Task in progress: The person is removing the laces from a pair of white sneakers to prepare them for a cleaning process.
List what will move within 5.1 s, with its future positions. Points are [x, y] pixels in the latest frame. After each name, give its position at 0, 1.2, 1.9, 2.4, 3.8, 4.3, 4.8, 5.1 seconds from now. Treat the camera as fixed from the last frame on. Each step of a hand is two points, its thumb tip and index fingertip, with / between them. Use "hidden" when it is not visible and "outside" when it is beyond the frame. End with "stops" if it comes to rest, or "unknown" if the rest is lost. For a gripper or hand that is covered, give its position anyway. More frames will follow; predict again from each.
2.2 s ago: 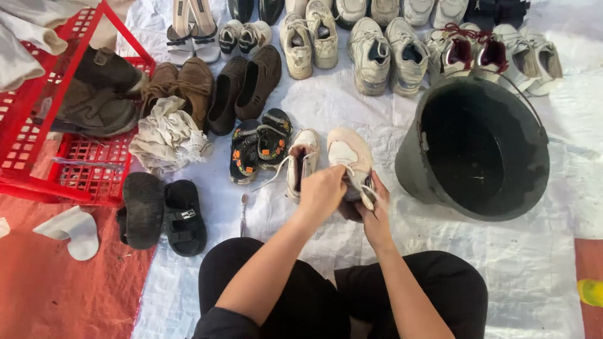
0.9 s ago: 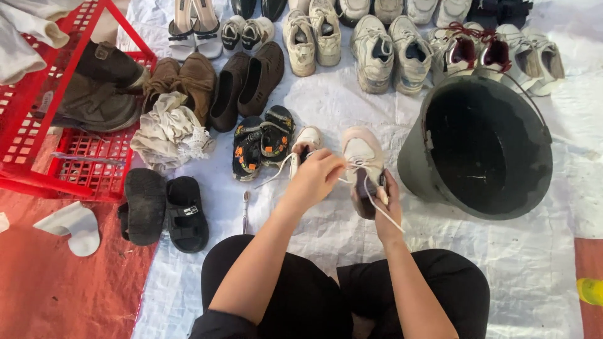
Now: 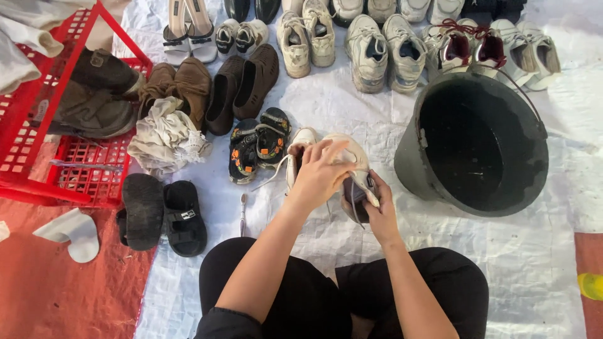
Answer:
white and pink sneaker: [354, 175] [347, 177] [362, 167] [358, 171] [379, 174] [380, 175] [382, 172] [375, 176]
white shoelace: [354, 181] [325, 167] [355, 163] [348, 159] [377, 172] [373, 181] [381, 179] [370, 190]
left hand: [347, 174]/[353, 169] [284, 132]/[288, 132] [346, 179]/[346, 173] [347, 193]/[341, 186] [361, 207]/[357, 192] [347, 185]/[348, 154] [353, 187]/[358, 149] [340, 178]/[335, 143]
right hand: [366, 201]/[374, 173] [364, 201]/[366, 176] [368, 198]/[381, 167] [359, 191]/[375, 170] [377, 192]/[373, 195] [377, 194]/[378, 194] [391, 192]/[391, 194] [381, 194]/[380, 191]

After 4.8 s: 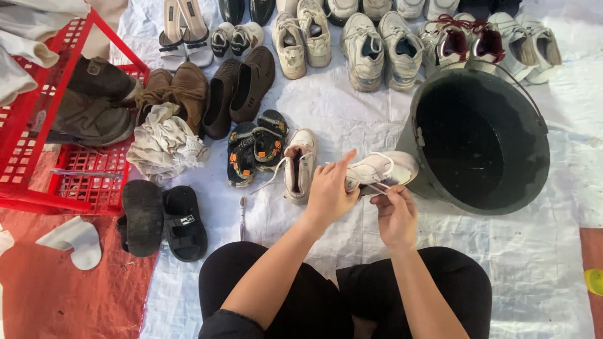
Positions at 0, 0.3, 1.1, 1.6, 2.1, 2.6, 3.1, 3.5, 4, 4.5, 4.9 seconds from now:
white and pink sneaker: [379, 172] [372, 177] [311, 116] [308, 121] [318, 134] [317, 148] [346, 156] [319, 127] [325, 120] [335, 136] [347, 135]
white shoelace: [379, 179] [368, 191] [297, 110] [313, 114] [319, 123] [308, 135] [294, 118] [318, 124] [325, 124] [327, 131] [342, 129]
left hand: [351, 188]/[355, 150] [337, 179]/[331, 144] [290, 148]/[289, 125] [290, 155]/[279, 120] [295, 155]/[288, 117] [310, 164]/[300, 122] [325, 170]/[322, 130] [299, 156]/[280, 119] [303, 157]/[288, 128] [304, 159]/[287, 126] [323, 164]/[300, 129]
right hand: [389, 192]/[390, 194] [379, 194]/[378, 191] [376, 169]/[372, 163] [314, 132]/[317, 124] [324, 145]/[325, 147] [303, 127]/[308, 149] [314, 111]/[297, 108] [351, 168]/[351, 174] [335, 135]/[339, 133] [325, 165]/[332, 164] [370, 138]/[374, 133]

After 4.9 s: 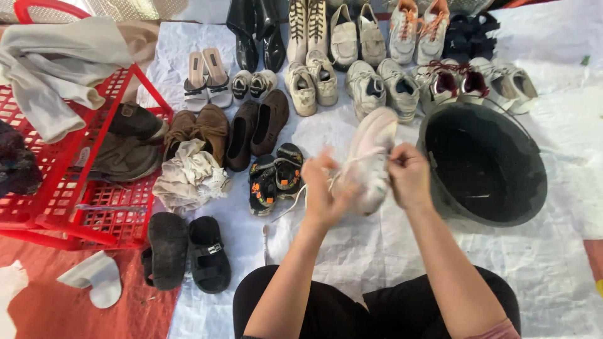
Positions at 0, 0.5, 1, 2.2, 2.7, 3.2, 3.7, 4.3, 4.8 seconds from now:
white and pink sneaker: [370, 160] [388, 159] [379, 159] [347, 151] [319, 146] [310, 145] [314, 144] [334, 156] [338, 155]
white shoelace: [363, 156] [383, 155] [374, 153] [346, 151] [337, 191] [325, 221] [352, 187] [339, 218] [339, 218]
left hand: [354, 186]/[331, 156] [331, 167]/[352, 153] [358, 187]/[349, 149] [337, 163]/[324, 149] [299, 156]/[311, 148] [293, 166]/[307, 155] [296, 162]/[311, 149] [305, 181]/[333, 175] [319, 179]/[332, 156]
right hand: [387, 164]/[391, 158] [409, 146]/[419, 147] [395, 146]/[403, 139] [380, 167]/[381, 160] [332, 218]/[341, 230] [318, 276]/[315, 292] [382, 240]/[365, 243] [377, 241]/[347, 249] [357, 169]/[386, 140]

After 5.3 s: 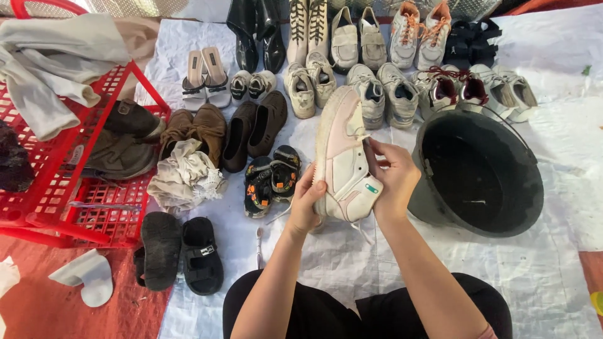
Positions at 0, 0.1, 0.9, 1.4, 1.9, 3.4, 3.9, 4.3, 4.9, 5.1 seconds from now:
white and pink sneaker: [346, 155] [348, 155] [365, 161] [362, 161] [363, 160] [343, 158] [330, 152] [338, 157] [349, 164] [346, 167]
white shoelace: [363, 141] [364, 141] [387, 146] [384, 143] [386, 144] [367, 152] [358, 195] [351, 229] [369, 166] [361, 160]
left hand: [328, 183]/[328, 155] [332, 185]/[331, 155] [342, 187]/[332, 152] [335, 186]/[326, 153] [337, 187]/[328, 152] [323, 182]/[332, 156] [309, 169]/[327, 159] [315, 174]/[332, 170] [331, 189]/[337, 163] [320, 194]/[334, 172]
right hand: [363, 144]/[370, 138] [366, 144]/[372, 139] [376, 146]/[379, 129] [373, 151]/[376, 141] [379, 143]/[378, 141] [367, 147]/[371, 146] [352, 187]/[359, 177] [350, 164]/[350, 149] [359, 153]/[358, 158] [363, 168]/[359, 169]

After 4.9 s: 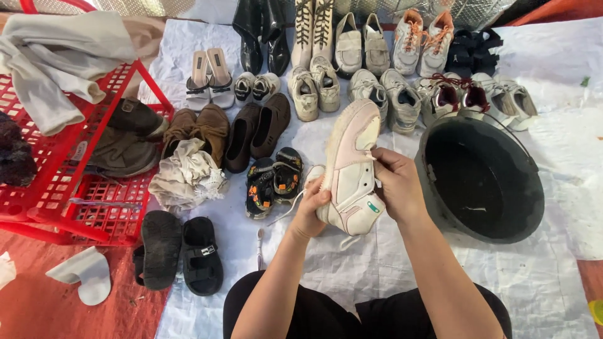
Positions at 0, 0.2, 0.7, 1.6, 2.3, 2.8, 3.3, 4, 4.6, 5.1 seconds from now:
white and pink sneaker: [352, 168] [351, 171] [354, 174] [363, 175] [335, 166] [344, 181] [367, 218] [343, 250] stops
white and pink sneaker: [314, 179] [314, 179] [314, 179] [314, 179] [314, 179] [314, 179] [314, 179] [314, 179] [323, 196] [330, 164]
white shoelace: [373, 169] [367, 164] [354, 237] [360, 184] [390, 247] [420, 293] outside outside outside outside
left hand: [334, 192]/[340, 166] [323, 197]/[337, 175] [322, 190]/[348, 189] [346, 200]/[349, 173] [309, 172]/[308, 157] [321, 178]/[320, 165] [359, 225]/[350, 224] outside [307, 214]/[306, 215] [308, 210]/[300, 186]
right hand: [364, 157]/[363, 161] [367, 172]/[363, 172] [366, 189]/[367, 190] [363, 192]/[366, 197] [472, 272]/[463, 285] unknown

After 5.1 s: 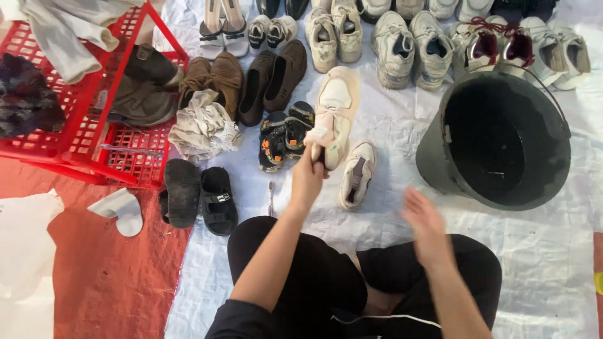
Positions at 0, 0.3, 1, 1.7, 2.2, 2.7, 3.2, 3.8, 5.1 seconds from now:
white and pink sneaker: [333, 118] [347, 138] [368, 146] [355, 138] [354, 141] [384, 122] [326, 153] [337, 158] [352, 131]
left hand: [318, 164]/[311, 139] [330, 182]/[317, 154] [336, 185]/[331, 156] [331, 174]/[335, 158] [334, 175]/[340, 164] [333, 176]/[345, 167] [332, 174]/[319, 159] [347, 183]/[348, 164] [330, 145]/[337, 114]
right hand: [405, 213]/[412, 192] [314, 190]/[366, 138] [377, 174]/[379, 154] [364, 173]/[361, 159] [360, 177]/[360, 157] [368, 161]/[404, 130] [330, 197]/[353, 152] [336, 201]/[366, 158] [364, 186]/[361, 175]

